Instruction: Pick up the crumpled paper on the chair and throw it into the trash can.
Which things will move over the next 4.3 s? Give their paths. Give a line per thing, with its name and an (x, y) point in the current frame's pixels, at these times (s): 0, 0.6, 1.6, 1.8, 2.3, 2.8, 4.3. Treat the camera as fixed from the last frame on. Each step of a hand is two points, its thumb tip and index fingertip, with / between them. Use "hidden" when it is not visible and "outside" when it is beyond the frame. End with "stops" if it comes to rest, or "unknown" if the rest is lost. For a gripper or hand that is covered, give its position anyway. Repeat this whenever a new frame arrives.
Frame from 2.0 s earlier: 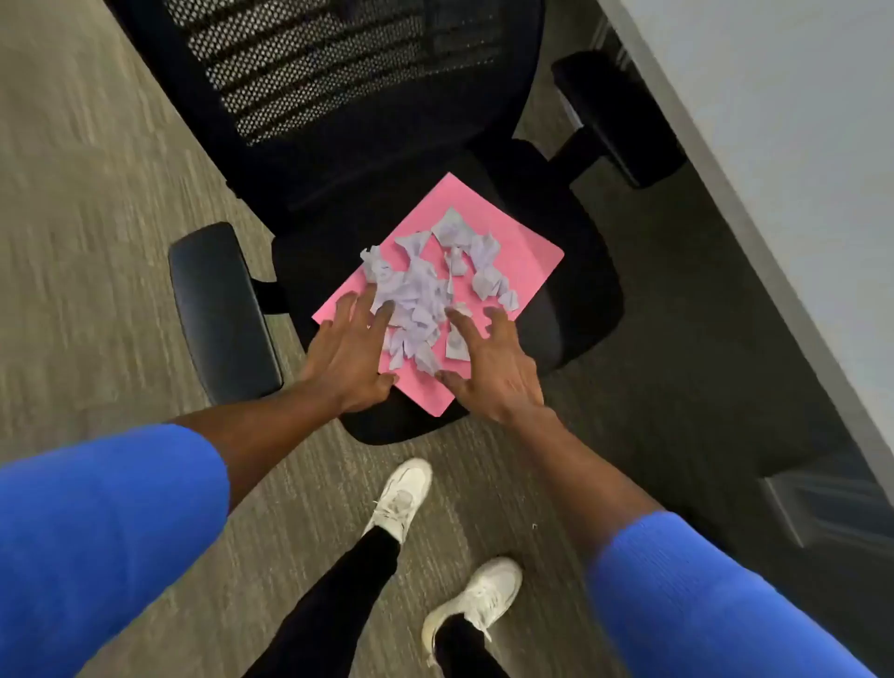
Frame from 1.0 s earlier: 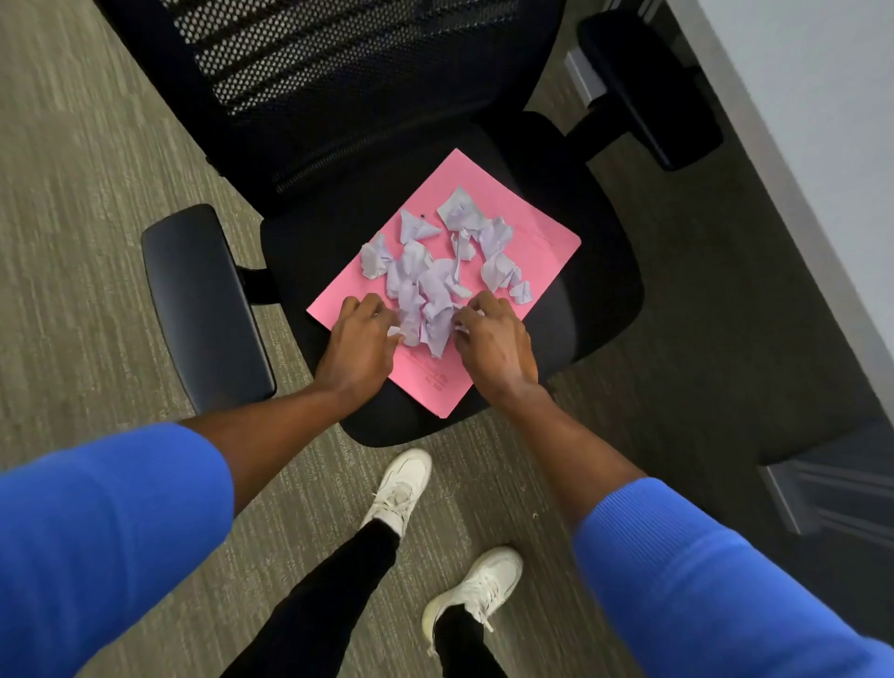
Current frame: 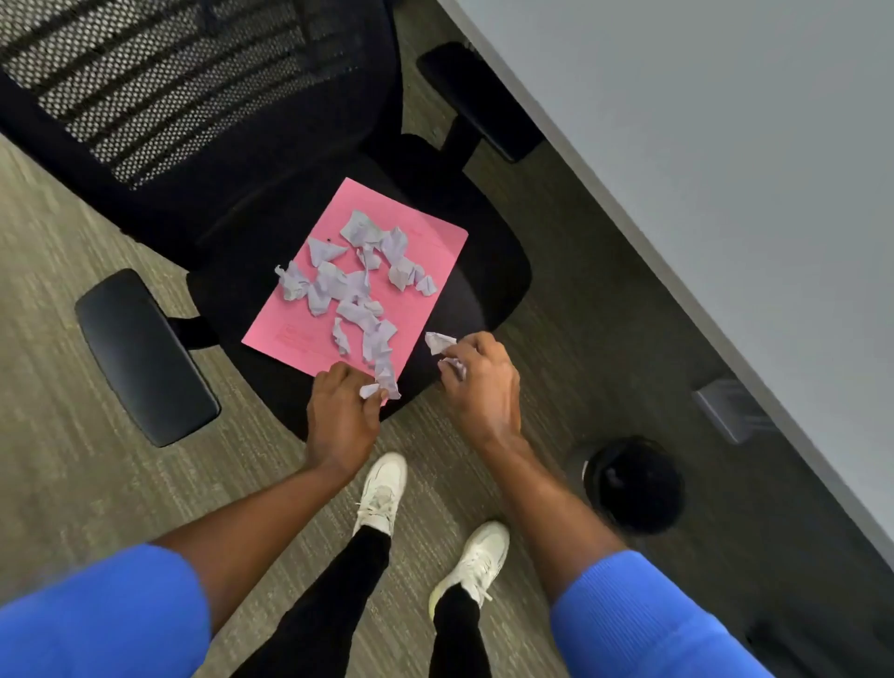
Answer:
crumpled white paper scraps: (381, 380) (564, 444) (653, 492) (660, 493) (644, 493) hidden hidden
crumpled white paper scraps: (444, 350) (614, 458) (692, 499) (673, 502) (657, 492) hidden hidden
left hand: (378, 394)/(371, 394) (549, 461)/(547, 454) (656, 498)/(656, 485) (651, 500)/(657, 486) (636, 495)/(638, 488) (569, 458)/(565, 453) (347, 337)/(357, 300)
right hand: (449, 362)/(449, 354) (613, 471)/(617, 462) (687, 502)/(693, 498) (688, 500)/(689, 497) (686, 500)/(683, 487) (625, 427)/(622, 411) (400, 292)/(398, 285)

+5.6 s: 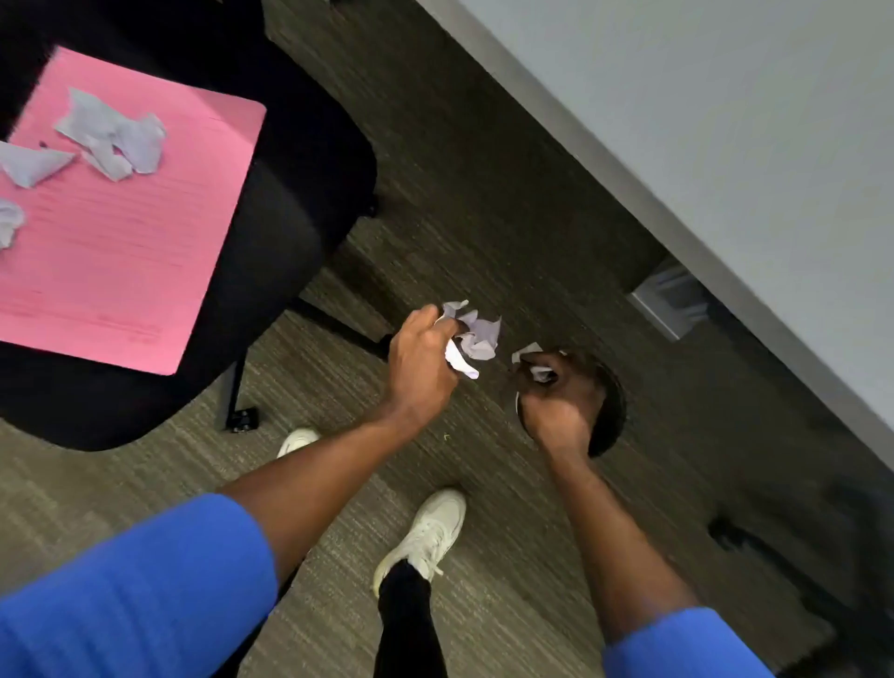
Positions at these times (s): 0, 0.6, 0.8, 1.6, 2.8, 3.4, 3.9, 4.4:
crumpled white paper scraps: (472, 335) (593, 402) (581, 401) (571, 404) hidden hidden hidden hidden
crumpled white paper scraps: (534, 363) (617, 423) (614, 422) hidden hidden hidden hidden hidden
crumpled white paper scraps: (31, 165) (31, 165) (31, 165) (31, 165) (31, 165) (52, 175) (99, 202) (106, 217)
crumpled white paper scraps: (112, 137) (112, 137) (112, 137) (112, 137) (112, 137) (89, 138) (154, 167) (204, 135)
left hand: (447, 362)/(458, 333) (589, 407)/(586, 403) (574, 405)/(567, 392) (568, 403)/(567, 411) (57, 192)/outside (63, 193)/(46, 170) (93, 234)/(81, 203) (100, 233)/(94, 216)
right hand: (520, 366)/(521, 359) (605, 425)/(608, 421) (600, 420)/(602, 419) (582, 408)/(593, 396) (122, 205)/(101, 83) (80, 176)/(62, 127) (146, 179)/(137, 166) (187, 152)/(182, 139)

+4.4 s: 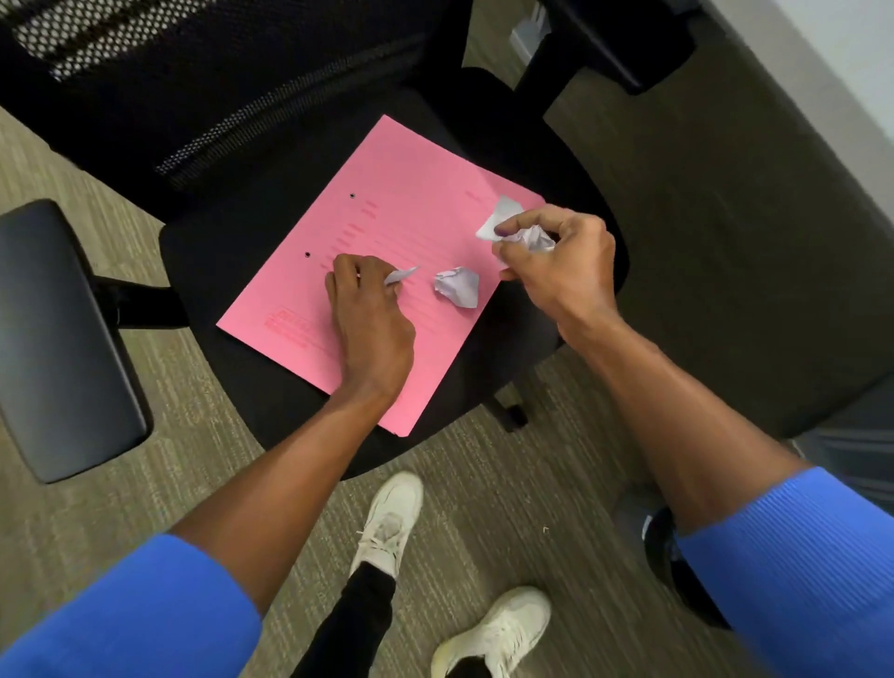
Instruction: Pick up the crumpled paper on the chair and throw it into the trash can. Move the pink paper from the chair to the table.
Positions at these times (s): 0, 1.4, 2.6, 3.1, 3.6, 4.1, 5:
crumpled white paper scraps: (397, 277) (646, 425) (750, 600) (758, 585) hidden hidden hidden
crumpled white paper scraps: (518, 232) (703, 495) (802, 606) (770, 577) hidden hidden hidden
pink paper folder: (386, 271) (386, 271) (386, 271) (386, 271) (386, 271) (386, 271) (414, 303)
left hand: (388, 289)/(388, 273) (628, 433)/(631, 424) (764, 573)/(767, 578) (760, 570)/(749, 588) (633, 487)/(622, 491) (402, 252)/(406, 265) (303, 308)/(286, 291)
right hand: (499, 243)/(501, 232) (671, 476)/(672, 477) (793, 601)/(792, 596) (757, 596)/(750, 583) (667, 515)/(673, 500) (499, 362)/(508, 352) (480, 385)/(514, 340)

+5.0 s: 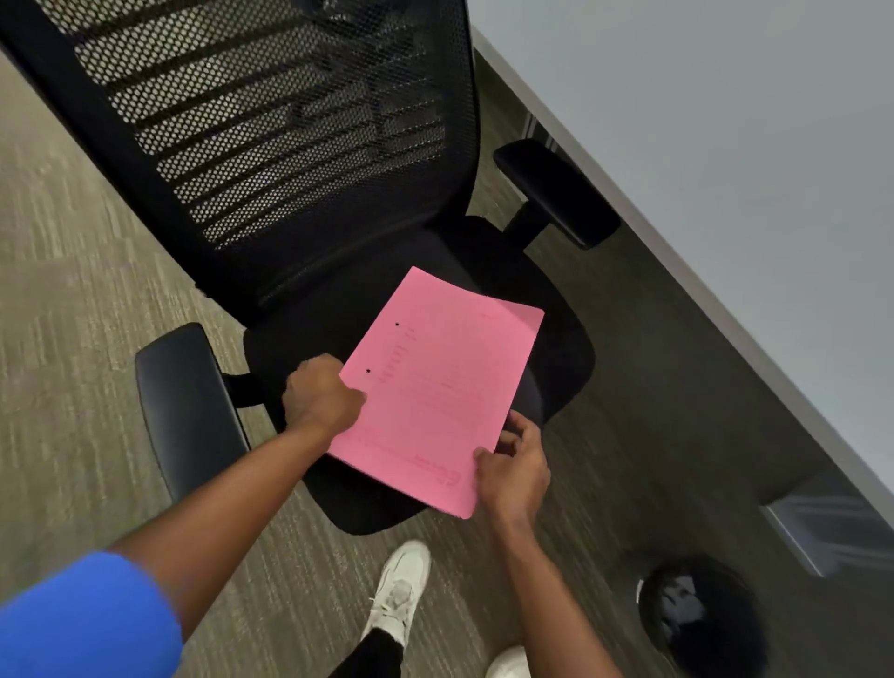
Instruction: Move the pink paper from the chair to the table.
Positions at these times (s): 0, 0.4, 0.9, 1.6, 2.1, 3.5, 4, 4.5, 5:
pink paper folder: (436, 389) (490, 421) (666, 445) outside (885, 221) (881, 52) (885, 42) (882, 38) (884, 35)
left hand: (358, 393)/(345, 381) (399, 444)/(382, 412) (535, 502)/(518, 451) (810, 458)/(777, 376) (736, 223)/(724, 170) (809, 20)/outside (812, 1)/outside outside outside
right hand: (485, 450)/(510, 416) (560, 509)/(586, 457) (802, 590)/(858, 519) outside outside outside outside outside outside

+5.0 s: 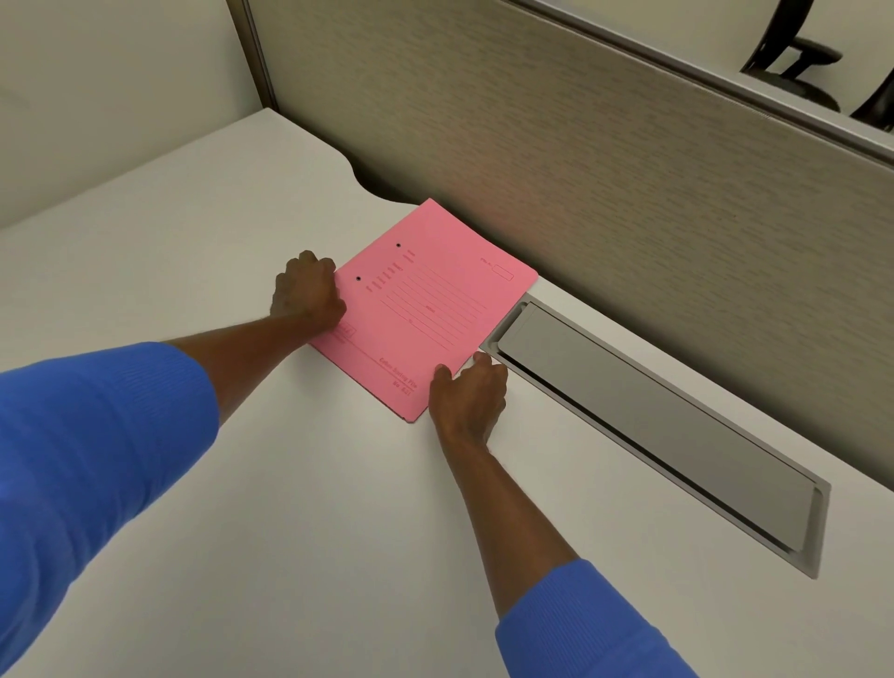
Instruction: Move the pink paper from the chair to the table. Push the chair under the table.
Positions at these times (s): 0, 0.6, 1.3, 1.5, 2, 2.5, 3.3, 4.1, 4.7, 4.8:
left hand: (329, 298)/(324, 278) (281, 376)/(265, 395) outside outside outside unknown
right hand: (445, 366)/(471, 356) (418, 484)/(445, 459) outside outside outside outside unknown

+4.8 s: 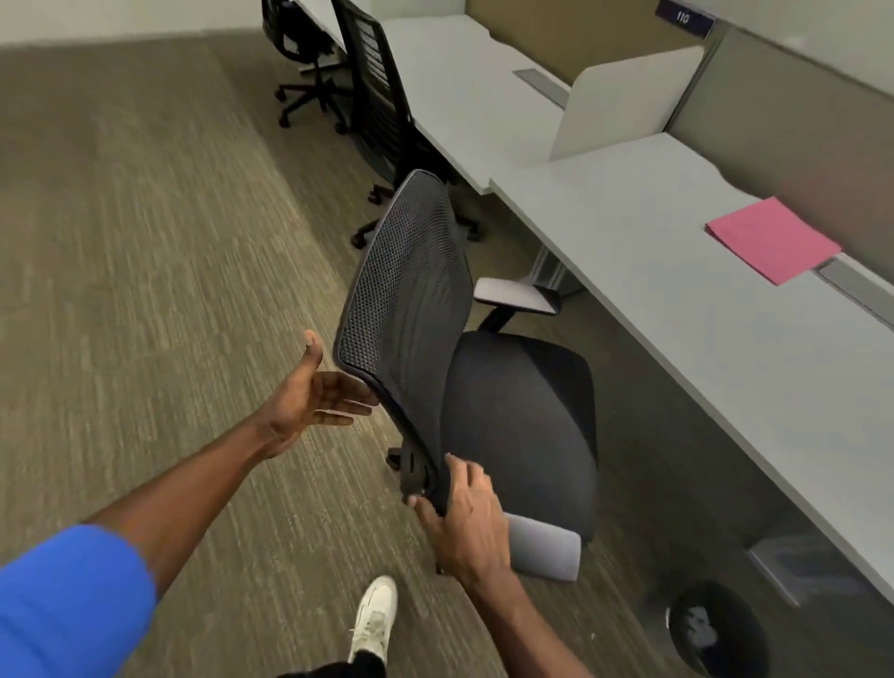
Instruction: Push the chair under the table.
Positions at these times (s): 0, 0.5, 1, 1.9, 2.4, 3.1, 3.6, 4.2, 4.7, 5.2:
black mesh-back office chair: (447, 391) (447, 418) (467, 432) (495, 435) (527, 422) (586, 404) (605, 398) (628, 396) (637, 393) (639, 392)
left hand: (315, 332)/(371, 392) (372, 293)/(351, 291) (396, 321)/(387, 282) (449, 326)/(441, 302) (498, 317)/(489, 294) (596, 296)/(579, 275) (616, 289)/(602, 264) (657, 283)/(631, 265) (675, 282)/(646, 265) (674, 281)/(646, 263)
right hand: (414, 492)/(449, 451) (383, 465)/(450, 424) (453, 450)/(493, 469) (565, 449)/(569, 481) (636, 427)/(633, 455) (738, 390)/(730, 417) (759, 381)/(751, 407) (797, 372)/(790, 400) (814, 373)/(806, 401) (809, 368)/(802, 399)

